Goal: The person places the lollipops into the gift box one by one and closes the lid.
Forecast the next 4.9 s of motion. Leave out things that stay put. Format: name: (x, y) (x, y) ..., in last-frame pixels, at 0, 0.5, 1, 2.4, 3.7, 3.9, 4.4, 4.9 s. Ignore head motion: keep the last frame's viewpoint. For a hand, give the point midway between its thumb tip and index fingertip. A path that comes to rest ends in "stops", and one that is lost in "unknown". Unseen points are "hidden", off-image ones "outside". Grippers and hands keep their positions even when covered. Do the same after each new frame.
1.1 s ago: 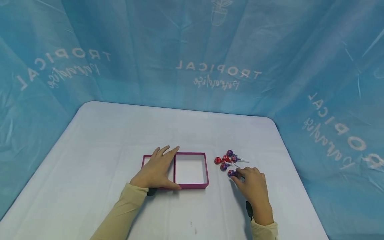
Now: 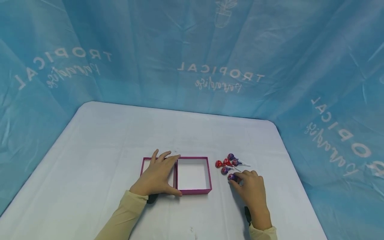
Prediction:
purple lollipop: (231, 177) (232, 177) (233, 177) (188, 178) (182, 178) (182, 179) (182, 181) (183, 184)
right hand: (233, 179) (234, 180) (234, 179) (189, 181) (182, 180) (182, 180) (183, 182) (183, 184)

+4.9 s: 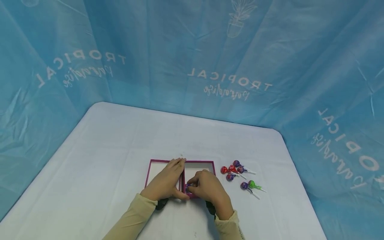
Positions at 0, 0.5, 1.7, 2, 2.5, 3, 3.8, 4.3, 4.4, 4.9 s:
right hand: (189, 186) (189, 186) (213, 169) (228, 171) (246, 179) (258, 187) (257, 189) (255, 187) (255, 187) (254, 184)

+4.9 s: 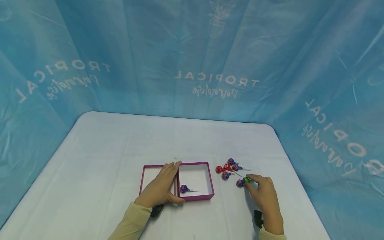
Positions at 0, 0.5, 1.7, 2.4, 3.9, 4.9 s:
green lollipop: (247, 179) (247, 179) (247, 179) (248, 176) (220, 172) (198, 175)
right hand: (249, 181) (249, 182) (249, 181) (250, 178) (221, 173) (198, 177)

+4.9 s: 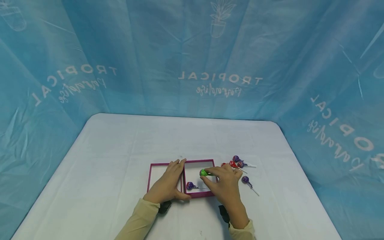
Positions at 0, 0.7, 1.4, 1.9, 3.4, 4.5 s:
green lollipop: (203, 173) (192, 176) (192, 178) (193, 177) (193, 179) (194, 180)
right hand: (203, 175) (193, 177) stops

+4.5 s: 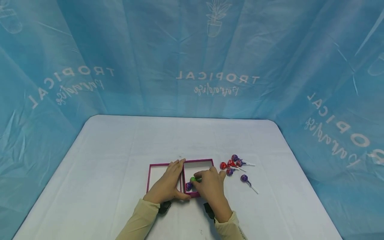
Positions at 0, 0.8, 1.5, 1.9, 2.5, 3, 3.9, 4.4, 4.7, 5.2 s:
right hand: (193, 179) (206, 168) (219, 166) (233, 168) (245, 171) (246, 175) (247, 180) stops

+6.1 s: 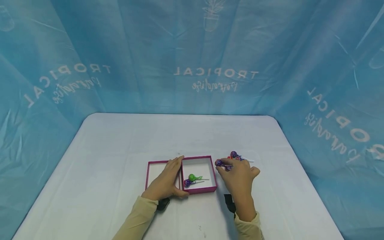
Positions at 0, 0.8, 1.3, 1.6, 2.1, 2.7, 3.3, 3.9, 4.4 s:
purple lollipop: (218, 163) (194, 168) (191, 169) (191, 170) stops
right hand: (220, 165) (196, 169) (192, 170) (192, 171) (192, 171) (193, 173) (195, 167) (209, 162) (221, 162)

